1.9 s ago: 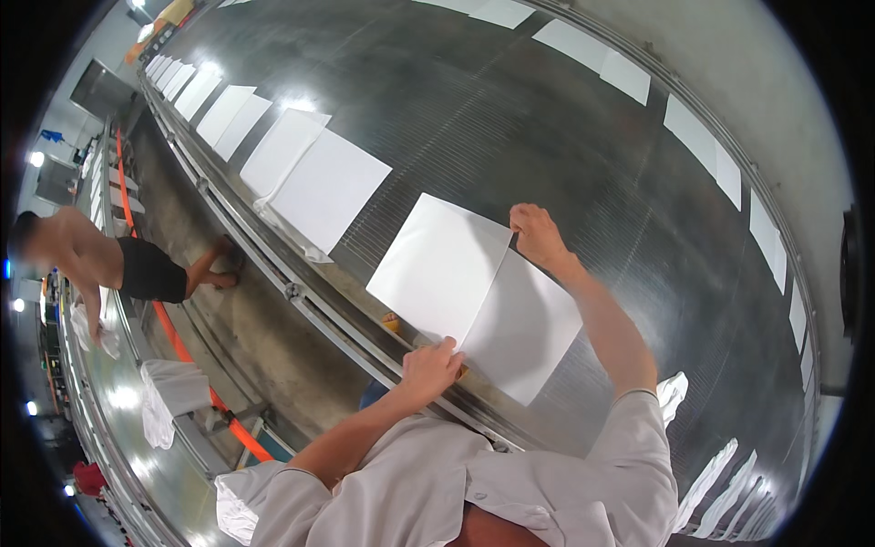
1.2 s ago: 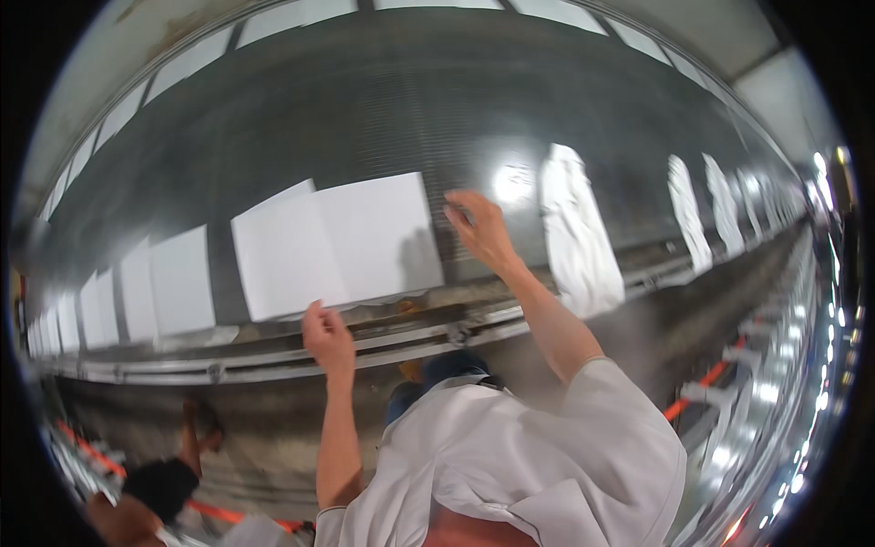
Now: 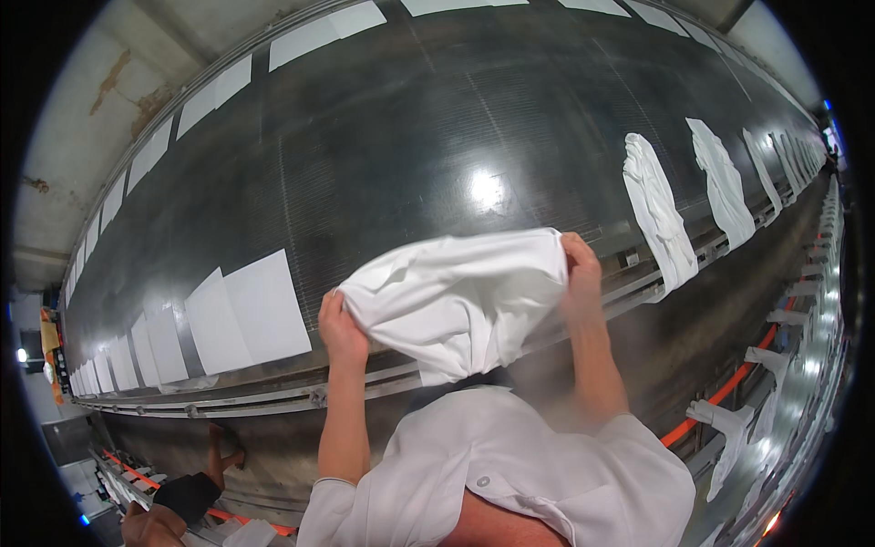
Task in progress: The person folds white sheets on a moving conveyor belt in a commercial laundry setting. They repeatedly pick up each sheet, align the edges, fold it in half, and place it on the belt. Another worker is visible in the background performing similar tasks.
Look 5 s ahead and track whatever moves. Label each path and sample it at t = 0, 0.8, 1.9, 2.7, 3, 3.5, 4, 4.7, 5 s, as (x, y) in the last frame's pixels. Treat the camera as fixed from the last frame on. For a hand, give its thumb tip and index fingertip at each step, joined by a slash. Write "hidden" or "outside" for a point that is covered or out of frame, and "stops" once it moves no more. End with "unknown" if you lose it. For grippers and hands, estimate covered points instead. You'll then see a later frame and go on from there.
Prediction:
white fabric sheet: (454, 294) (443, 288) (447, 308) (421, 267) (425, 277) (415, 281) (415, 284) stops
left hand: (340, 292)/(344, 285) (301, 311)/(325, 310) (290, 304)/(297, 298) (277, 275)/(291, 269) (272, 292)/(287, 288) (271, 302)/(283, 299) (274, 310)/(287, 306) (276, 318)/(288, 314) (279, 321)/(290, 317)
right hand: (563, 240)/(560, 245) (580, 204)/(581, 218) (595, 264)/(595, 270) (520, 230)/(522, 232) (519, 245)/(522, 246) (522, 258)/(525, 264) (523, 260)/(526, 265) (529, 262)/(533, 268) (529, 264)/(532, 270)

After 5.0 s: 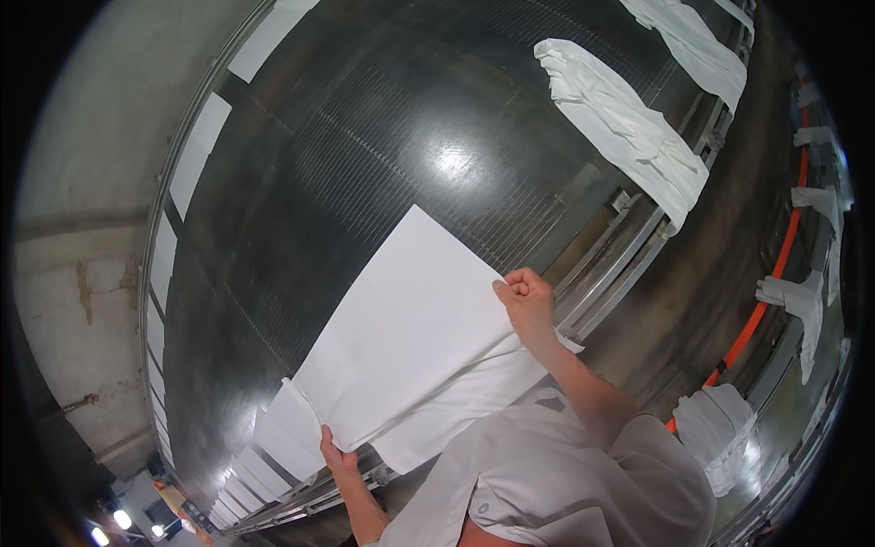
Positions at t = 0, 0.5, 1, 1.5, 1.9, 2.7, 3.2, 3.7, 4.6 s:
left hand: (323, 424)/(331, 412) (328, 424)/(334, 414) (336, 430)/(328, 425) (370, 382)/(331, 370) (457, 262)/(419, 230) (489, 293)/(465, 252) (490, 290)/(457, 251) (410, 476)/(408, 479) (392, 439)/(381, 426)
right hand: (496, 284)/(503, 287) (497, 283)/(504, 287) (494, 286)/(504, 289) (496, 287)/(505, 288) (497, 287)/(507, 289) (503, 286)/(515, 282) (514, 292)/(526, 274) (576, 350)/(574, 335) (494, 353)/(500, 333)

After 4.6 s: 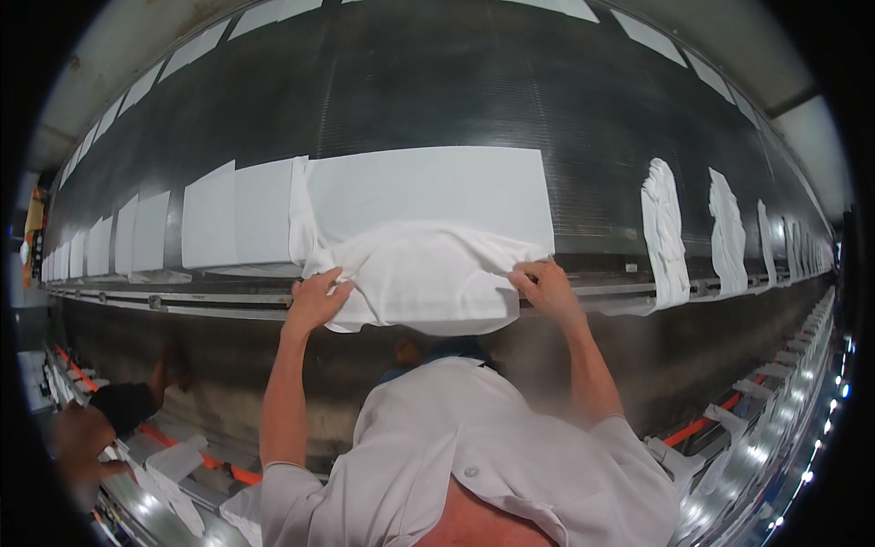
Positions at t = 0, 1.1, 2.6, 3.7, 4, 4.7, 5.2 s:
white fabric sheet: (424, 235) (394, 213) (417, 211) (427, 211) (438, 210) stops
left hand: (347, 282)/(338, 269) (307, 272)/(303, 268) (394, 263)/(388, 265) (435, 263)/(432, 265) (456, 261)/(453, 266) (465, 260)/(458, 256) (441, 270)/(431, 259)
right hand: (512, 273)/(514, 270) (312, 158)/(306, 157) (364, 148)/(363, 141) (406, 143)/(403, 138) (426, 141)/(423, 135) (440, 145)/(437, 137) (424, 173)/(418, 139)

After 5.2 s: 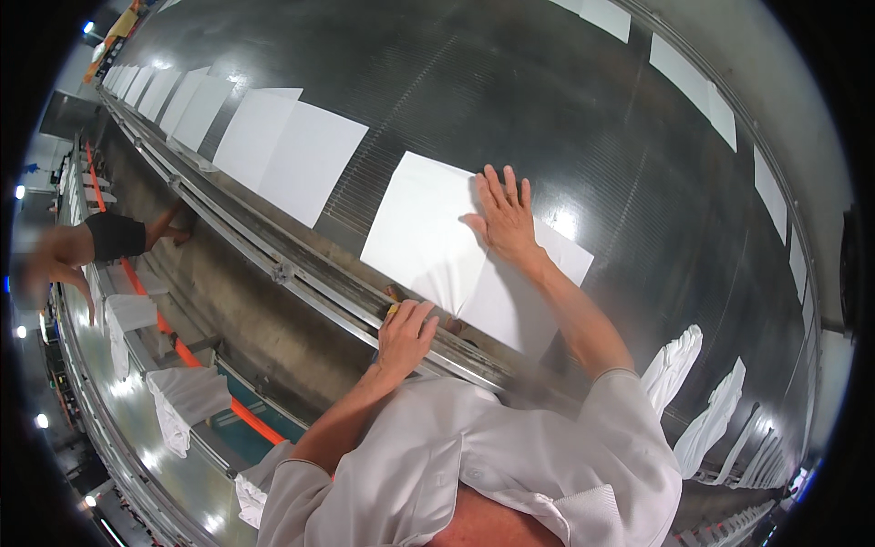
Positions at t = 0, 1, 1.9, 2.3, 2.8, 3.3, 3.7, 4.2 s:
white fabric sheet: (469, 253) (477, 254) (480, 261) (510, 274) stops
white fabric sheet: (671, 369) (671, 369) (671, 369) (671, 369) (666, 413) (652, 400) (672, 457) (646, 399)
left hand: (428, 315)/(425, 301) (360, 260)/(358, 255) (358, 259)/(357, 249) (528, 301)/(528, 260) (568, 284)/(564, 250) (657, 337)/(661, 328) (643, 359)/(648, 350) (587, 311)/(597, 308)
right hand: (471, 211)/(485, 174) (459, 320)/(458, 316) (455, 350)/(470, 332) (640, 427)/(645, 423) (651, 427)/(659, 421) (659, 414)/(663, 411) (690, 490)/(691, 488) (723, 413)/(711, 411)

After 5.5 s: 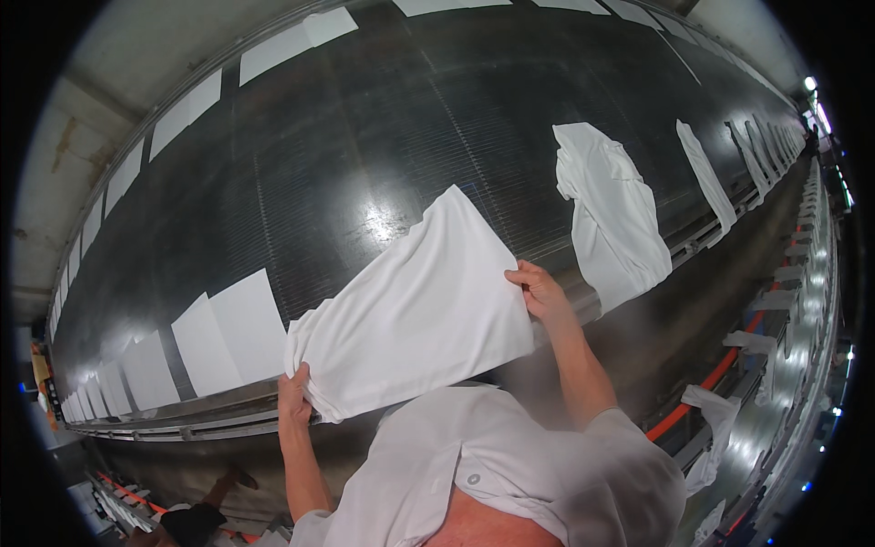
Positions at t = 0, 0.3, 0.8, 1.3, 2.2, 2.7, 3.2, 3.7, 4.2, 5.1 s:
white fabric sheet: (417, 312) (422, 311) (403, 302) (396, 289) (394, 300) stops
left hand: (306, 363)/(306, 356) (287, 363)/(293, 357) (234, 303)/(245, 294) (255, 294)/(265, 289) (254, 319)/(265, 316) (257, 324)/(267, 322) (258, 329)/(268, 326) (262, 330)/(271, 329) (262, 333)/(271, 332) (257, 347)/(236, 348)
right hand: (506, 270)/(504, 266) (527, 266)/(525, 265) (532, 207)/(531, 209) (500, 235)/(502, 237) (501, 266)/(499, 272) (502, 273)/(500, 279) (499, 274)/(501, 279) (499, 276)/(502, 281) (501, 276)/(504, 282) (501, 278)/(509, 285)

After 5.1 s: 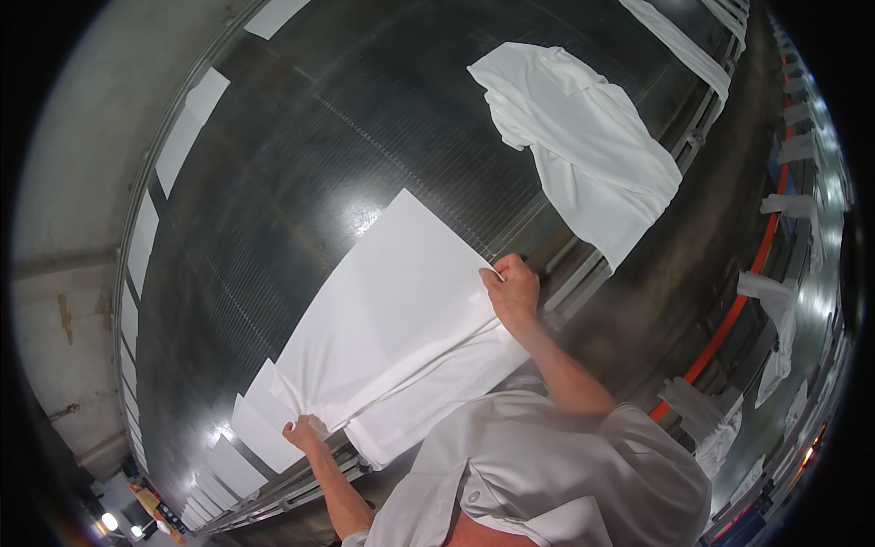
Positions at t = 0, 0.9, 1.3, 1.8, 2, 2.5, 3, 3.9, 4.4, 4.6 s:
white fabric sheet: (398, 330) (408, 334) (408, 332) (400, 327) (397, 337) (389, 343) (403, 436) (383, 342) (361, 354) (343, 360)
left hand: (302, 414)/(288, 421) (445, 244)/(415, 210) (448, 249)/(422, 212) (467, 263)/(440, 223) (413, 307)/(377, 282) (396, 449)/(389, 444) (386, 504)/(383, 497) (368, 422)/(360, 418) (369, 414)/(370, 425) (349, 424)/(349, 430)
right hand: (484, 271)/(497, 272) (493, 285)/(510, 276) (503, 289)/(513, 282) (501, 288)/(513, 278) (544, 309)/(553, 303) (525, 348)/(522, 340) (576, 399)/(569, 394) (478, 321)/(507, 311) (447, 371)/(445, 351) (394, 371)/(397, 358)

